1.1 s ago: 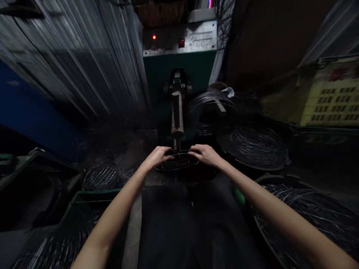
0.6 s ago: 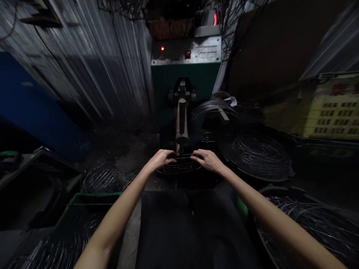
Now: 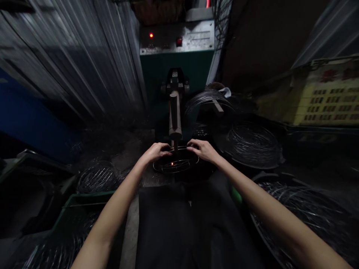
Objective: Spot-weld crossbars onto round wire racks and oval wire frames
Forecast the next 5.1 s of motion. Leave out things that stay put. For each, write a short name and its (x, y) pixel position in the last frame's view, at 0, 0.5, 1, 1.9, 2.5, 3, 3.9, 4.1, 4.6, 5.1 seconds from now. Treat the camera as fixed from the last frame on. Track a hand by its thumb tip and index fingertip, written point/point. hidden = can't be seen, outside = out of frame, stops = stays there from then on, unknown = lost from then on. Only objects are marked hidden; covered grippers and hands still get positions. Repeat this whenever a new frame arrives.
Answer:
round wire rack with crossbars: (176, 161) (176, 159) (180, 163) (182, 163) (185, 162) (180, 163) (180, 161) (180, 160) (178, 158) (182, 159)
left hand: (173, 155)/(172, 152) (167, 154)/(166, 147) (173, 157)/(173, 153) (173, 157)/(172, 155) (174, 158)/(172, 156) (172, 158)/(171, 155) (174, 156)/(172, 154) (173, 158)/(171, 155) (173, 152)/(172, 150) (174, 151)/(173, 149)
right hand: (188, 148)/(188, 147) (192, 154)/(188, 154) (191, 155)/(189, 153) (189, 157)/(185, 154) (191, 158)/(183, 148) (191, 157)/(184, 152) (190, 155)/(185, 150) (189, 156)/(184, 151) (189, 151)/(184, 147) (199, 145)/(193, 143)

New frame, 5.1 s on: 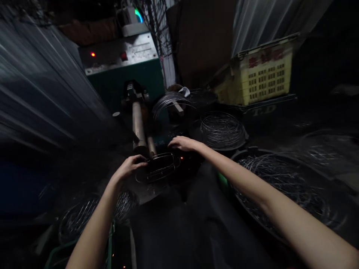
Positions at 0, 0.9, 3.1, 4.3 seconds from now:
round wire rack with crossbars: (158, 169) (160, 171) (109, 190) hidden
left hand: (148, 164)/(147, 162) (150, 171)/(150, 166) (96, 187)/(98, 184) (111, 193)/(111, 192)
right hand: (172, 149)/(167, 149) (167, 157)/(166, 161) (193, 196)/(191, 193) (184, 187)/(181, 186)

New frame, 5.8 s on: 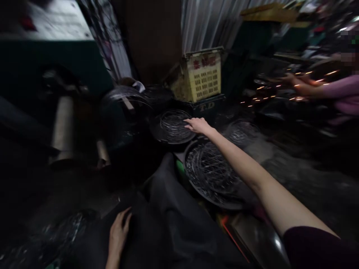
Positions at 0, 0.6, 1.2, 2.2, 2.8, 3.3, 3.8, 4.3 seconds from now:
round wire rack with crossbars: hidden (240, 147) (142, 219) (104, 222) (98, 216) (93, 216) (78, 238) (83, 222)
left hand: (132, 217)/(132, 210) (130, 220)/(129, 213) outside outside/(58, 238) outside/(34, 226) (47, 233)/(55, 215) (65, 201)/(80, 197) (65, 191)/(78, 188)
right hand: (186, 130)/(185, 125) (246, 136)/(234, 131) (166, 190)/(161, 192) (140, 178)/(133, 183) (129, 163)/(127, 155) (111, 169)/(114, 168) (123, 187)/(123, 183) (103, 167)/(105, 166)

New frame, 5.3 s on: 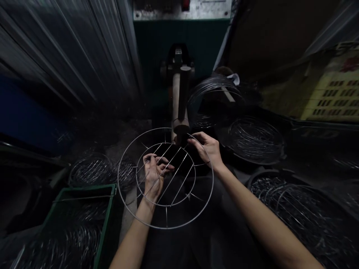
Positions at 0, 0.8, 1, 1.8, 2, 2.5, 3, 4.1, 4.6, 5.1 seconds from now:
round wire rack with crossbars: (166, 176) (161, 169) (163, 175) (158, 169) (159, 169) (160, 169) (160, 168) (161, 171) (166, 177) (163, 171)
left hand: (154, 155)/(154, 156) (151, 153)/(150, 154) (151, 160)/(149, 161) (142, 162)/(142, 161) (143, 162)/(143, 163) (146, 164)/(145, 163) (158, 166)/(142, 158) (168, 155)/(167, 157) (171, 161)/(163, 160) (164, 156)/(156, 157)
right hand: (188, 139)/(189, 138) (193, 141)/(191, 136) (196, 151)/(193, 145) (183, 136)/(184, 136) (183, 136)/(185, 137) (185, 136)/(186, 137) (194, 140)/(193, 135) (181, 136)/(182, 137) (196, 148)/(194, 146) (184, 134)/(184, 134)

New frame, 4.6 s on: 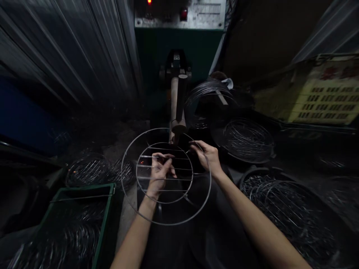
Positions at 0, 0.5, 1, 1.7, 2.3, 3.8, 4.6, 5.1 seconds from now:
round wire rack with crossbars: (165, 174) (163, 168) (157, 165) (155, 163) (159, 164) (156, 160) (157, 160) (155, 157)
left hand: (170, 158)/(163, 158) (164, 154)/(156, 156) (157, 151)/(150, 154) (158, 150)/(150, 153) (157, 154)/(156, 154) (160, 153)/(165, 145) (161, 149)/(159, 140) (162, 147)/(158, 138)
right hand: (193, 147)/(191, 146) (183, 134)/(183, 134) (184, 140)/(183, 140) (181, 138)/(180, 137) (194, 155)/(192, 153) (192, 161)/(192, 160) (182, 139)/(185, 139) (183, 137)/(185, 139)

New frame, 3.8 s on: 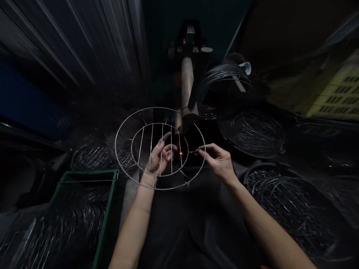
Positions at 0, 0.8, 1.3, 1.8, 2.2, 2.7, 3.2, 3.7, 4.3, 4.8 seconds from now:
round wire rack with crossbars: (160, 149) (161, 149) (159, 146) (170, 171) (171, 164) (182, 181) (195, 194) stops
plain wire ring: hidden hidden hidden hidden hidden hidden hidden (227, 92) (275, 130) (265, 144)
left hand: (165, 142)/(171, 133) (167, 137)/(163, 128) (167, 136)/(163, 126) (180, 160)/(173, 149) (182, 159)/(177, 150) (192, 183)/(202, 187) (159, 191)/(156, 181) (152, 195)/(149, 184) (190, 185)/(188, 170) unknown
right hand: (199, 151)/(199, 150) (190, 128)/(192, 128) (190, 126)/(193, 128) (202, 154)/(201, 154) (237, 181)/(228, 170) (225, 182)/(210, 185) (216, 144)/(206, 142) (256, 94)/(249, 90) (319, 135)/(306, 124) (303, 160)/(290, 160)

